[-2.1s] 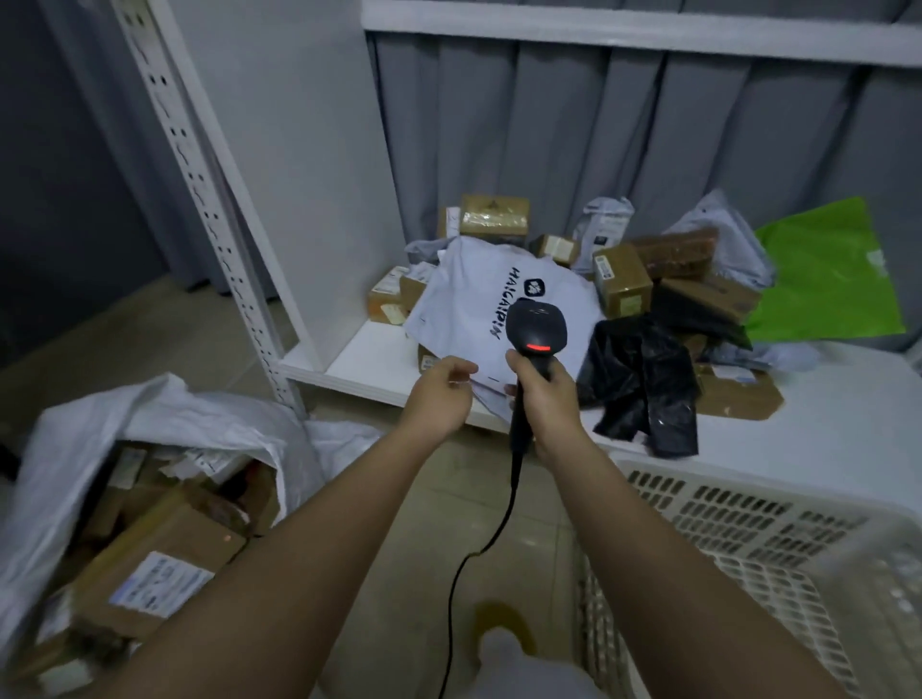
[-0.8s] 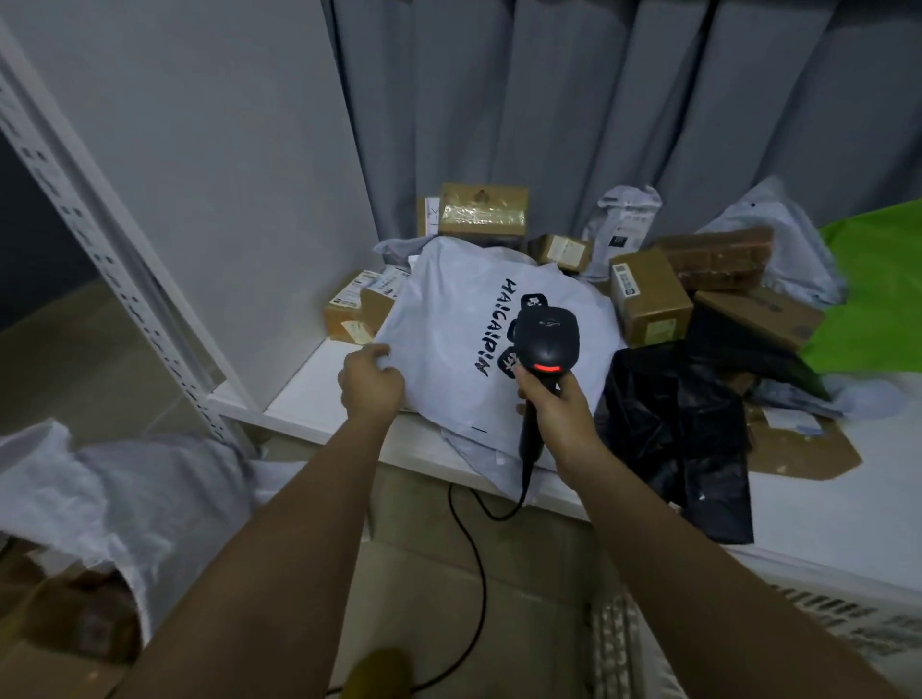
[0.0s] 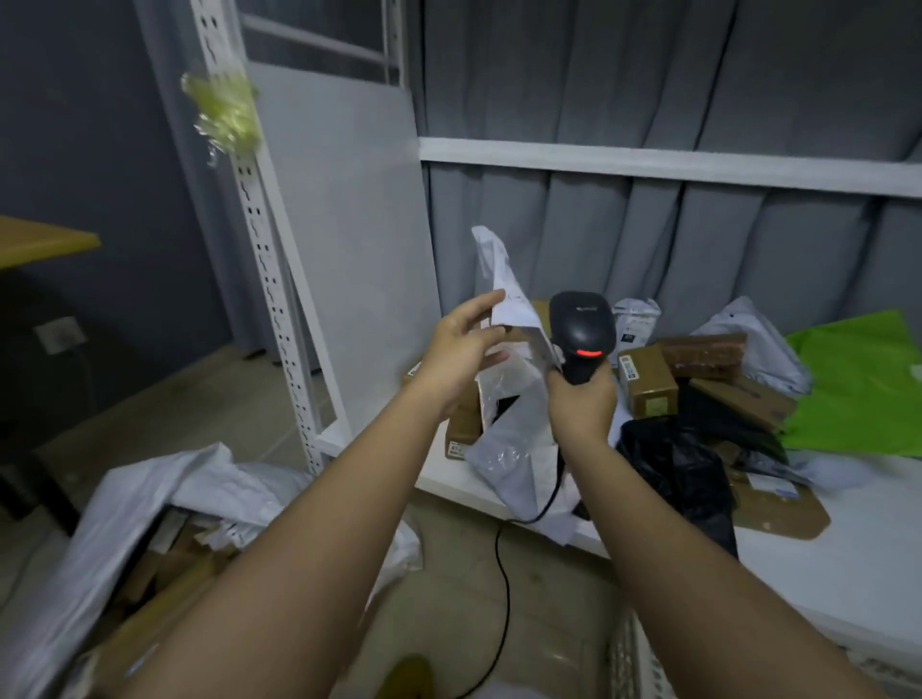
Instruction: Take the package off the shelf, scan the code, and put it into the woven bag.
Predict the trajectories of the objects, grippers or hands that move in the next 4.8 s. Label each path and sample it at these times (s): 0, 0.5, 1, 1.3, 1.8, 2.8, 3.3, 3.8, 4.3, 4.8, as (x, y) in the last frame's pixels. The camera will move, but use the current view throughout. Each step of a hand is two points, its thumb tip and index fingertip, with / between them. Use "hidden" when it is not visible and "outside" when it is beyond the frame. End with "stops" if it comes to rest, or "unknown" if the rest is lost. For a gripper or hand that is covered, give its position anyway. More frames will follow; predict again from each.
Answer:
black barcode scanner: (582, 343) (641, 312) (670, 332) (603, 324) (431, 285) (527, 370) (518, 345) (432, 332) (276, 360) (249, 457)
large white printed mailer: (521, 329) (466, 367) (471, 358) (417, 363) (336, 418) (440, 363) (440, 334) (363, 319) (70, 408) (44, 556)
left hand: (502, 333)/(504, 293) (428, 384)/(351, 354) (367, 334)/(369, 335) (336, 323)/(326, 335) (330, 352)/(308, 346) (413, 296)/(403, 312) (364, 283)/(352, 313) (278, 272)/(279, 289) outside outside
right hand: (551, 368)/(566, 358) (582, 351)/(602, 344) (610, 347)/(634, 347) (549, 339)/(586, 335) (381, 320)/(418, 293) (519, 402)/(537, 397) (484, 371)/(501, 383) (407, 360)/(428, 374) (250, 393)/(271, 401) (241, 495)/(254, 488)

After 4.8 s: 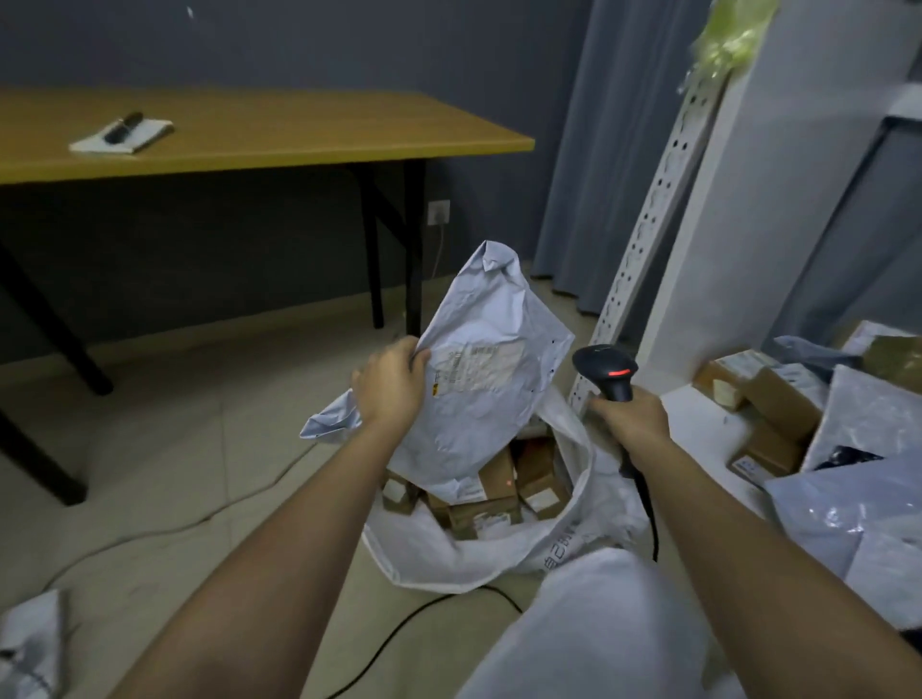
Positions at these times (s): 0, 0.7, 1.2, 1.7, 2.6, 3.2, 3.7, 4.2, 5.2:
black barcode scanner: (609, 375) (638, 386) (663, 379) (665, 381) (844, 463) outside outside outside outside
large white printed mailer: (468, 372) (502, 396) (542, 387) (544, 406) (565, 443) stops
small white bubble packet: (886, 576) (886, 576) (886, 576) (886, 576) (886, 576) (886, 576) outside outside (843, 316)
white woven bag: (483, 512) (484, 458) (495, 415) (497, 417) (509, 414) stops
left hand: (417, 345)/(414, 363) (444, 411)/(440, 374) (551, 434)/(546, 401) (546, 441)/(538, 395) (680, 400)/(685, 399) (865, 544)/(847, 520) (881, 567)/(871, 560) outside (779, 286)/(772, 260)
right hand: (593, 402)/(601, 401) (608, 399)/(619, 400) (632, 394)/(641, 390) (633, 391)/(642, 388) (796, 470)/(807, 470) outside outside outside (905, 364)/outside

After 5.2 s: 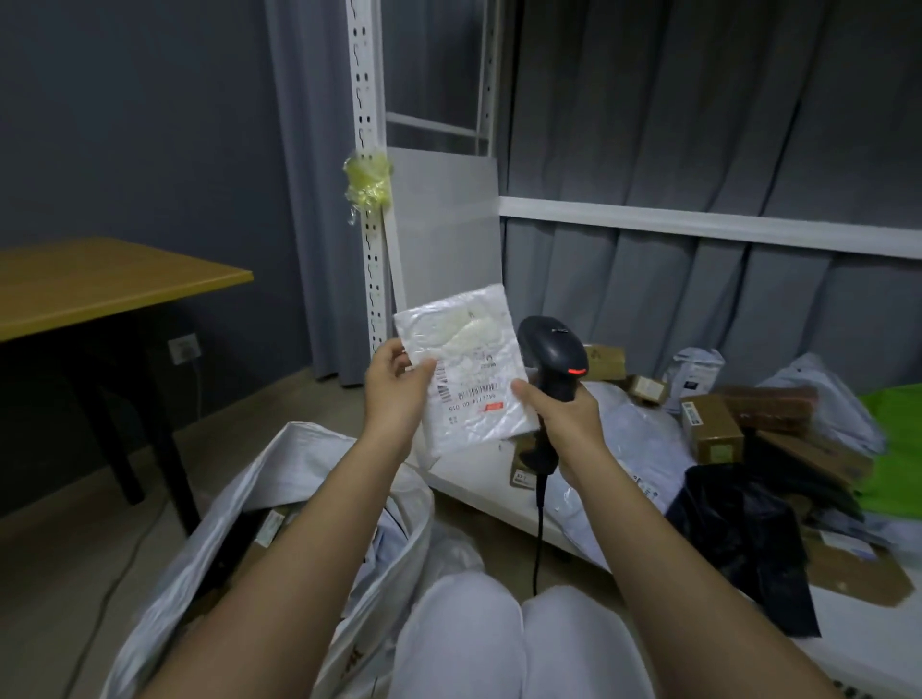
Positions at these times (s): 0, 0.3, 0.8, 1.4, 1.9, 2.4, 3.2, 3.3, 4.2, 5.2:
black barcode scanner: (555, 365) (555, 361) (547, 282) (537, 156) (562, 243) (511, 346) (452, 418) (434, 438) (469, 443) (684, 472)
small white bubble packet: (464, 368) (452, 342) (468, 339) (519, 272) (483, 299) (437, 335) (349, 401) (323, 435) (354, 524) (354, 524)
left hand: (430, 357)/(418, 341) (433, 360)/(410, 345) (426, 358)/(357, 352) (487, 241)/(491, 241) (447, 276)/(450, 279) (405, 327)/(408, 324) (316, 401)/(320, 398) (293, 436)/(299, 432) (390, 457)/(388, 446) (593, 473)/(574, 459)
right hand: (512, 384)/(525, 379) (510, 382)/(530, 375) (525, 323)/(533, 308) (545, 206)/(539, 188) (521, 271)/(543, 265) (482, 371)/(496, 369) (431, 445)/(439, 446) (416, 463)/(426, 464) (451, 465)/(458, 464) (655, 487)/(664, 485)

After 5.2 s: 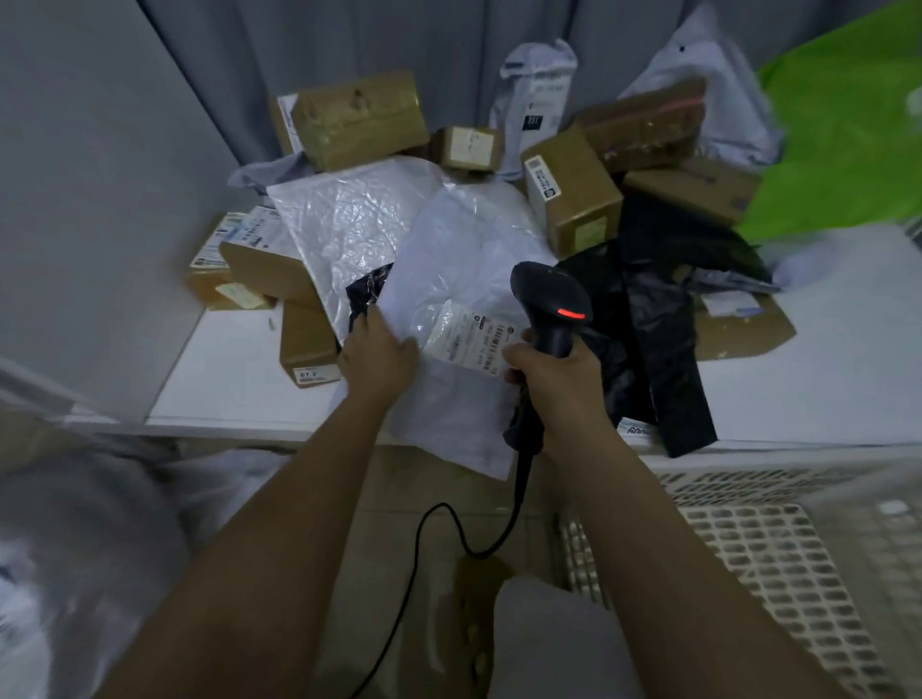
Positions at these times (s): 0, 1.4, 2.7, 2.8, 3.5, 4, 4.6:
black barcode scanner: (552, 311) (283, 407) (289, 353) (322, 330) (215, 437) (226, 455) (228, 440)
pale lavender poly mailer: (454, 329) (206, 512) (247, 485) (215, 463) (204, 361) (202, 374) (129, 357)
left hand: (412, 336)/(380, 319) outside (82, 442)/(89, 455) (5, 449)/(6, 487) (8, 466)/(29, 491) outside/(5, 495) outside
right hand: (508, 352)/(522, 347) (269, 476)/(274, 445) (273, 407)/(289, 381) (297, 384)/(323, 374) (194, 508)/(220, 488) (215, 520)/(259, 523) (206, 509)/(236, 506)

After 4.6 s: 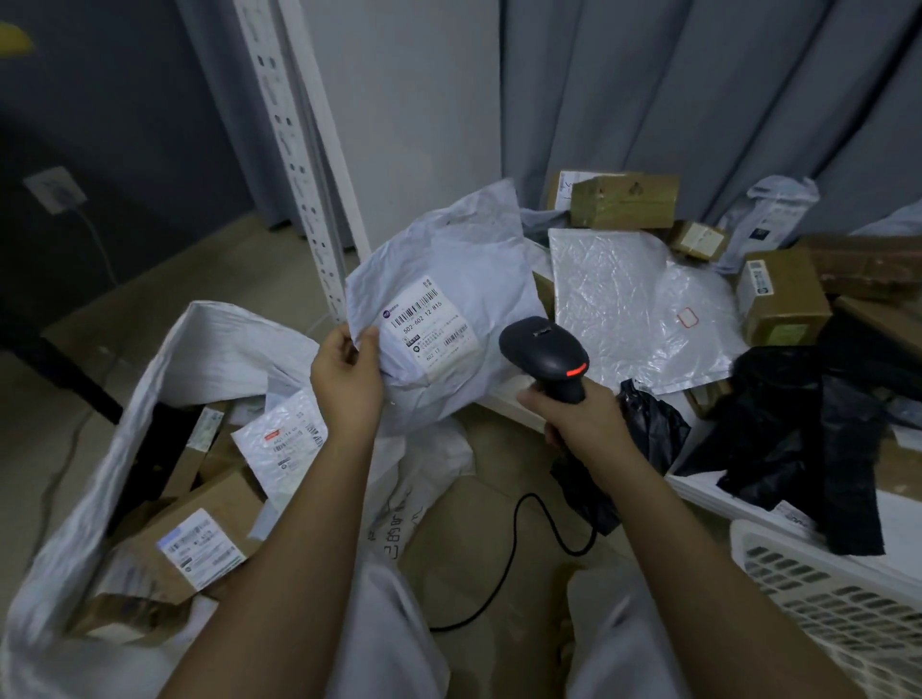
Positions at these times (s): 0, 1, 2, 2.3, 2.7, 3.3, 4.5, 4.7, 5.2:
black barcode scanner: (549, 362) (394, 374) (456, 360) (605, 360) (763, 386) (754, 385) (591, 339) (586, 324) (514, 341)
pale lavender poly mailer: (444, 306) (328, 405) (327, 427) (264, 441) stops
small black mailer: (634, 440) (634, 440) (634, 440) (634, 440) (626, 453) (637, 443) (450, 426) (423, 408) (402, 379)
white woven bag: (209, 497) (253, 488) (258, 477) stops
left hand: (370, 327)/(372, 335) (182, 457)/(196, 441) (298, 415)/(306, 404) (420, 360)/(427, 345) (600, 421)/(579, 402) (608, 436)/(584, 425) (406, 403)/(409, 406) (402, 400)/(409, 400) (392, 349)/(306, 307)
right hand: (521, 395)/(536, 401) (382, 414)/(402, 397) (427, 384)/(442, 386) (564, 382)/(576, 384) (713, 406)/(728, 411) (713, 398)/(725, 404) (534, 367)/(551, 360) (531, 358)/(550, 350) (475, 392)/(491, 385)

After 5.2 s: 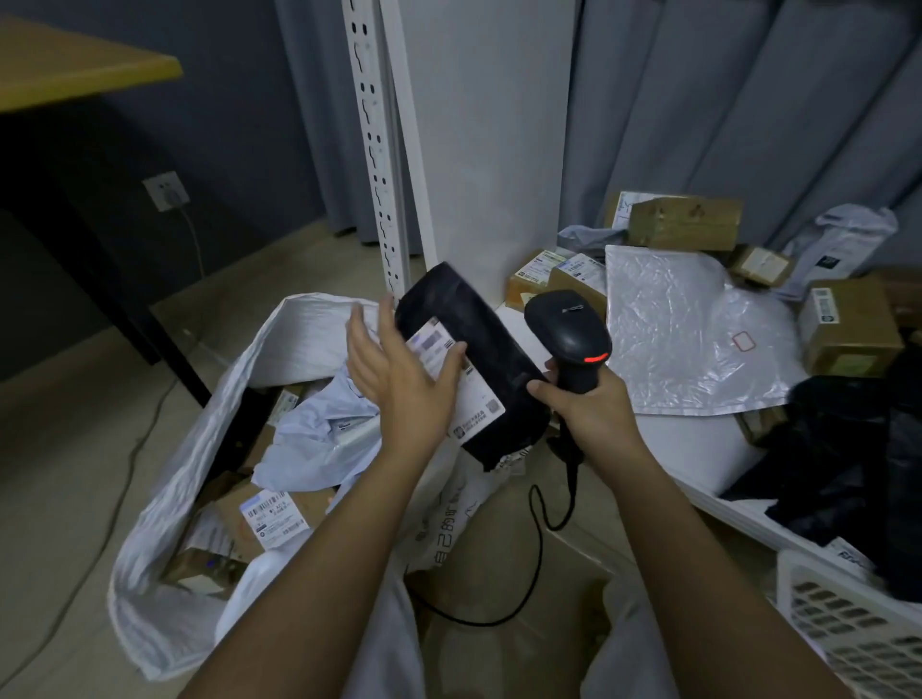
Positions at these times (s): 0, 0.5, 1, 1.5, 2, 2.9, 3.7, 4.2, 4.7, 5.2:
black barcode scanner: (572, 343) (570, 350) (516, 380) (516, 375) (493, 361) (487, 351) (902, 415) outside outside (810, 370)
small black mailer: (468, 368) (463, 355) (435, 358) (427, 358) (289, 331) (371, 404) (388, 415) stops
large black mailer: (850, 461) (850, 461) (850, 461) (850, 461) (850, 461) (850, 461) (850, 461) (816, 462) (861, 414) (614, 363)
white woven bag: (288, 468) (288, 468) (288, 468) (288, 468) (288, 468) (310, 411) (648, 427) stops
left hand: (459, 341)/(389, 299) (416, 362)/(426, 352) (399, 357)/(401, 342) (388, 356)/(392, 341) (255, 343)/(261, 324) (391, 442)/(405, 426) (699, 405)/(710, 397) (849, 430)/(793, 407) (883, 371)/(880, 365) (649, 319)/(646, 320)
right hand: (531, 387)/(547, 382) (540, 390)/(550, 380) (486, 415)/(509, 423) (488, 415)/(506, 419) (462, 387)/(478, 391) (470, 389)/(483, 373) (847, 423)/(853, 425) outside outside (747, 368)/(752, 375)

